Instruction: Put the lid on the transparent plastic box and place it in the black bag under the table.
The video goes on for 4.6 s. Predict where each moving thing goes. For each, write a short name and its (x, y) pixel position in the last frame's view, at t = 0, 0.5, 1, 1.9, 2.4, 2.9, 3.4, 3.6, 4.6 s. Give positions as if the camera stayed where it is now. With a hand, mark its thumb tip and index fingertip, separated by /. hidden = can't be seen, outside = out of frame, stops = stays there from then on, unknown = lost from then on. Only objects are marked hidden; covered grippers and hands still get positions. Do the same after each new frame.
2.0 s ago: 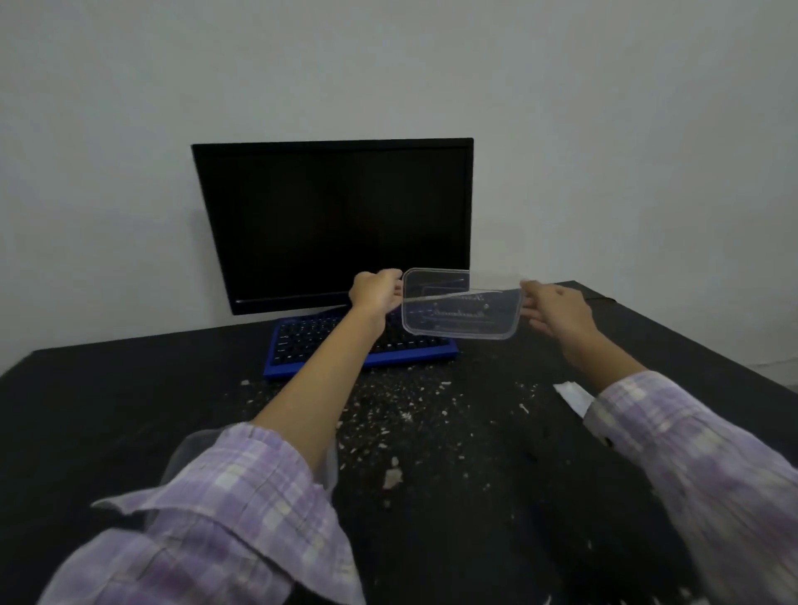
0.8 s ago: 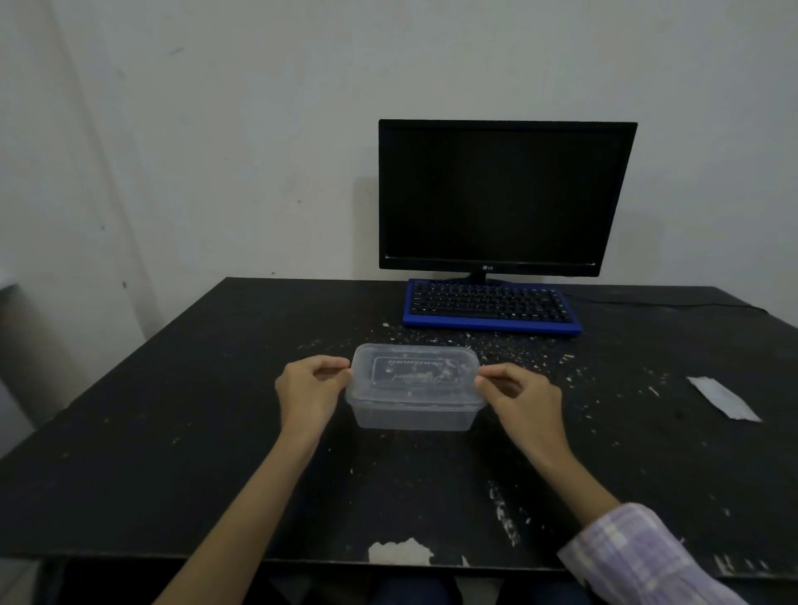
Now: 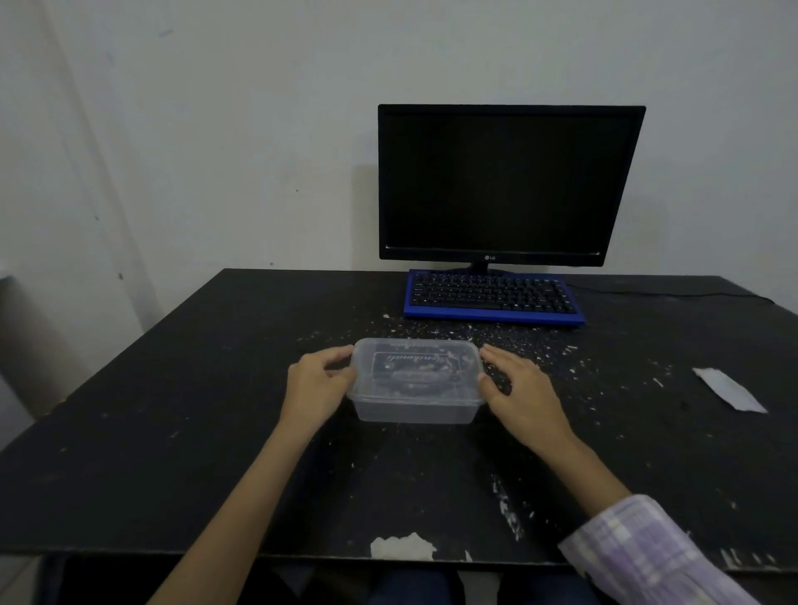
transparent plastic lid: (416, 369) (418, 369) (415, 370) (84, 496) outside outside outside hidden hidden
transparent plastic box: (416, 403) (417, 403) (415, 404) (90, 554) outside outside outside hidden hidden
left hand: (352, 367)/(351, 340) (348, 369)/(353, 343) (344, 370)/(337, 356) outside outside outside outside outside (150, 554)/(163, 543)
right hand: (479, 372)/(481, 342) (482, 370)/(476, 345) (481, 373)/(474, 366) (209, 459)/(212, 456) outside outside/(206, 594) outside outside (214, 583)/(196, 569)

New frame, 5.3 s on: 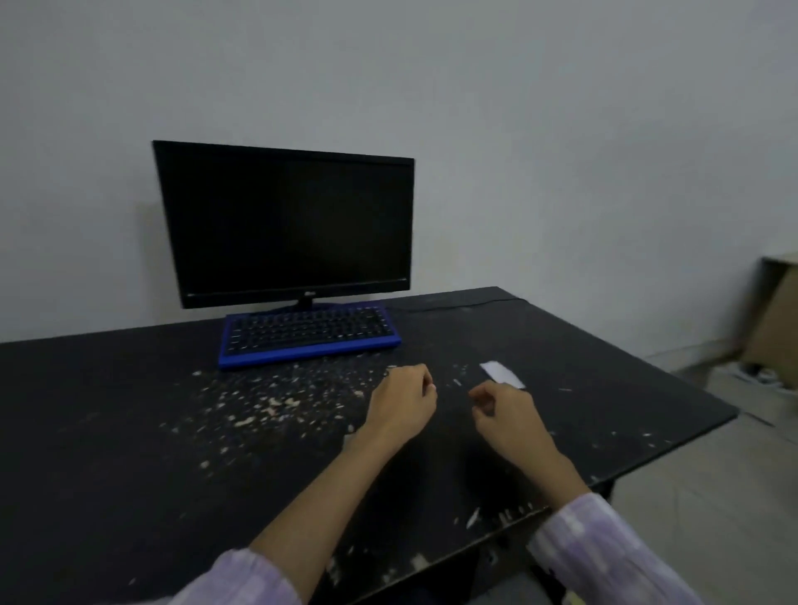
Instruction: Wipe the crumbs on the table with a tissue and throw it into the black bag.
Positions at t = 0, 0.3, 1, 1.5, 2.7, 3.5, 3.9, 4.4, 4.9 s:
white tissue: (503, 374) (499, 369) (425, 372) (363, 400) (351, 423) (315, 422) (333, 411) (310, 381) (303, 390)
left hand: (434, 383)/(433, 381) (464, 374)/(462, 373) (413, 367)/(413, 367) (320, 403)/(328, 399) (273, 430)/(279, 404) (265, 427)/(274, 401) (268, 416)/(277, 393) (261, 409)/(269, 392) (261, 414)/(269, 390)
right hand: (476, 410)/(469, 395) (492, 377)/(500, 364) (429, 365)/(418, 365) (366, 399)/(356, 395) (378, 443)/(341, 423) (348, 445)/(299, 421) (356, 437)/(323, 408) (334, 403)/(299, 385) (329, 411)/(290, 396)

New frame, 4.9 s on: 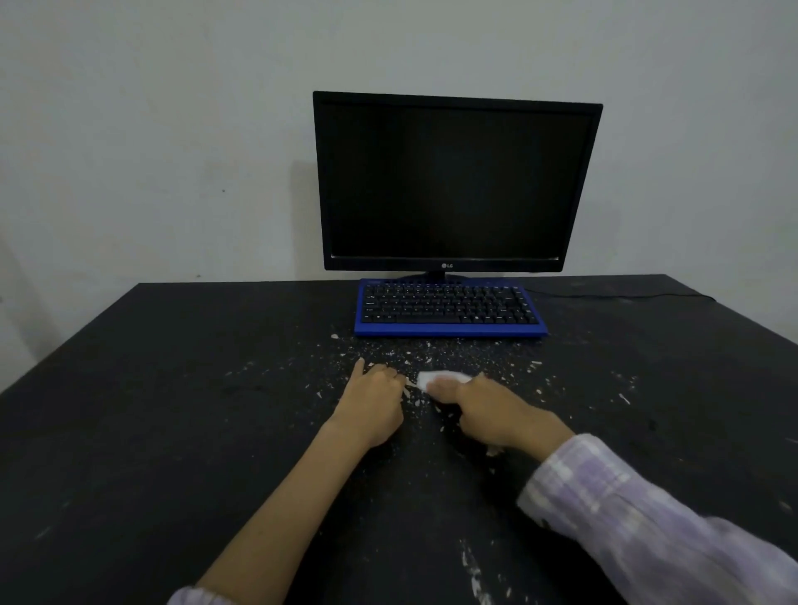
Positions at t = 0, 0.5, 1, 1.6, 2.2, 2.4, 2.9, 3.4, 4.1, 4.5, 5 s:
white tissue: (443, 380) (436, 363) (438, 384) (447, 462) (587, 501) (673, 467) (681, 450) (635, 443) (602, 403) (587, 358) (570, 330)
left hand: (395, 395)/(401, 369) (392, 397)/(403, 371) (392, 398)/(402, 368) (383, 476)/(397, 419) (510, 417)/(513, 378) (547, 421)/(552, 390) (552, 427)/(546, 413) (556, 429)/(549, 410) (538, 397)/(528, 371) (522, 370)/(506, 365) (522, 368)/(506, 368)
right hand: (466, 407)/(424, 380) (455, 386)/(419, 363) (456, 405)/(423, 382) (488, 505)/(422, 457) (569, 537)/(550, 477) (628, 483)/(640, 451) (644, 466)/(647, 435) (628, 462)/(611, 431) (581, 417)/(576, 395) (572, 364)/(572, 354) (553, 331)/(558, 328)

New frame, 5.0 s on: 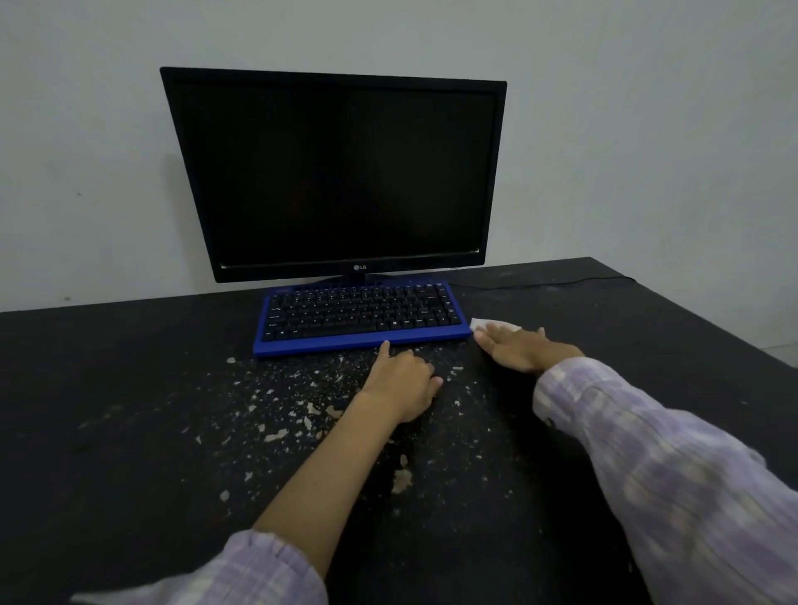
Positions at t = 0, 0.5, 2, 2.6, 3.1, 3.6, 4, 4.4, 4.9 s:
white tissue: (494, 327) (504, 365) (537, 357) (461, 395) (508, 424) (456, 476) (421, 431) (364, 437) (424, 377)
left hand: (439, 378)/(427, 377) (439, 381)/(425, 373) (443, 375)/(427, 374) (412, 409)/(400, 387) (403, 441)/(397, 405) (394, 458)/(391, 416) (329, 453)/(332, 408) (320, 439)/(323, 398) (349, 415)/(350, 383)
right hand: (475, 330)/(483, 325) (495, 369)/(492, 358) (523, 366)/(522, 353) (434, 417)/(432, 393) (483, 441)/(485, 411) (430, 514)/(421, 468) (398, 456)/(394, 427) (342, 468)/(344, 431) (401, 386)/(414, 373)

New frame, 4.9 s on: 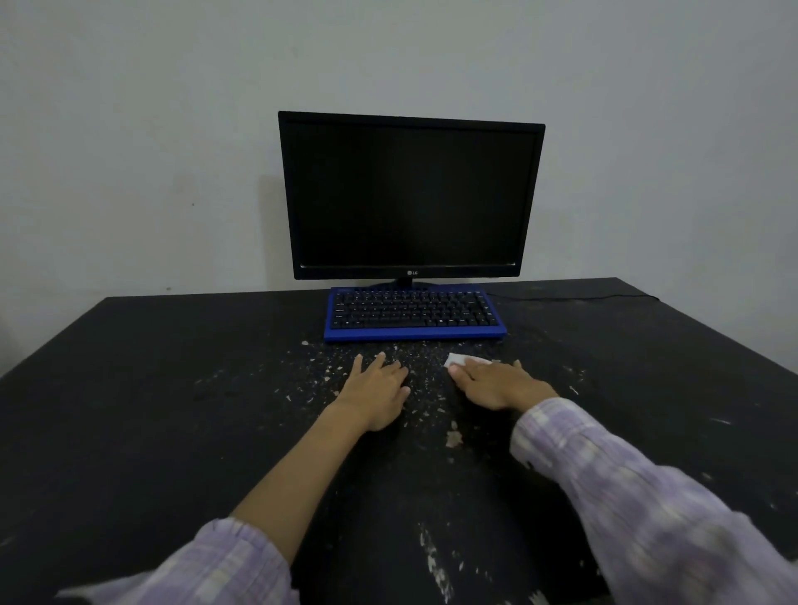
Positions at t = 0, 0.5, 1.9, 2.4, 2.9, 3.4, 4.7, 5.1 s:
white tissue: (468, 362) (364, 356) (215, 382) (272, 384) (213, 483) (268, 425) (259, 354) (288, 317)
left hand: (407, 386)/(405, 364) (312, 375)/(307, 356) (152, 421)/(169, 380) (146, 437)/(166, 394) (146, 468)/(168, 416) (182, 420)/(195, 382) (194, 374)/(202, 350) (195, 368)/(205, 352)
right hand: (450, 366)/(457, 361) (338, 372)/(340, 360) (190, 401)/(200, 394) (250, 403)/(260, 388) (203, 518)/(192, 493) (247, 449)/(245, 429) (244, 362)/(251, 356) (248, 330)/(272, 325)

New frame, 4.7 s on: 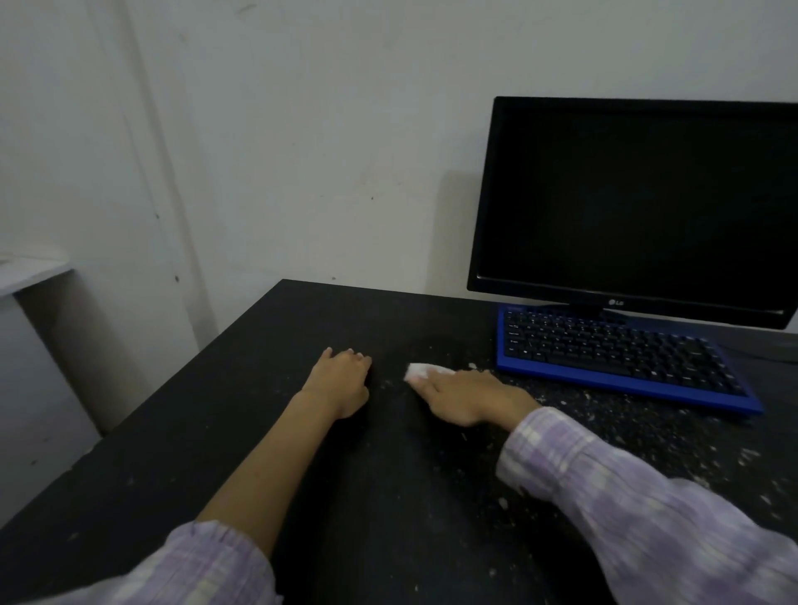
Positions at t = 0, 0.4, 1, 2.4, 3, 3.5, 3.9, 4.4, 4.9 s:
white tissue: (428, 373) (454, 333) (382, 372) outside (513, 439) (600, 407) (676, 464) (655, 484) (565, 399)
left hand: (361, 381)/(368, 354) (363, 374)/(370, 356) (336, 383)/(344, 351) (482, 480)/(487, 442) (469, 441)/(475, 410) (514, 427)/(514, 397) (584, 463)/(578, 430) (596, 475)/(590, 436) (533, 430)/(529, 387)
right hand: (415, 381)/(416, 371) (414, 341)/(433, 337) (358, 395)/(356, 376) outside (490, 458)/(473, 430) (585, 419)/(575, 399) (641, 479)/(626, 448) (633, 509)/(608, 467) (551, 420)/(533, 395)

